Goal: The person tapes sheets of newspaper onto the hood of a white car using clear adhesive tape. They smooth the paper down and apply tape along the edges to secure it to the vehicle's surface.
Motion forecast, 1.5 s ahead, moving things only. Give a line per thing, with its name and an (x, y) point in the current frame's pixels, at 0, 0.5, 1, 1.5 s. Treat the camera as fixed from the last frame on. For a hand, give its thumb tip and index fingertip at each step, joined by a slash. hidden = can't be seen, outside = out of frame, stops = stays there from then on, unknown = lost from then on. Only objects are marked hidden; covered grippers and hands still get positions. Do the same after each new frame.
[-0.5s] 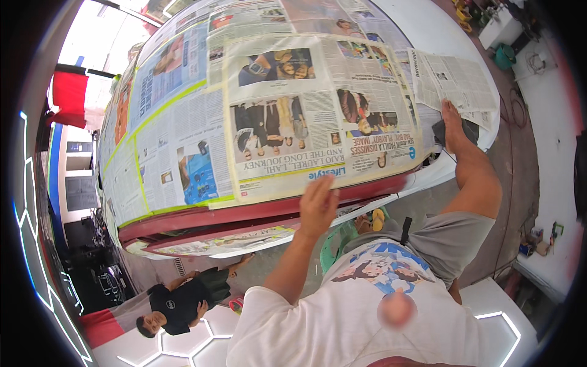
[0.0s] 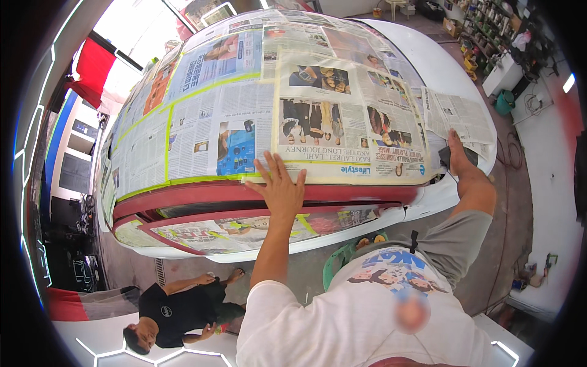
roll of tape: hidden hidden (429, 321) (435, 299)
left hand: (302, 171)/(276, 154) (306, 146)/(291, 123) (281, 181)/(257, 166) (278, 180)/(254, 166)
right hand: (454, 131)/(452, 131) (468, 250)/(472, 247) (439, 312)/(438, 312) (443, 285)/(443, 285)

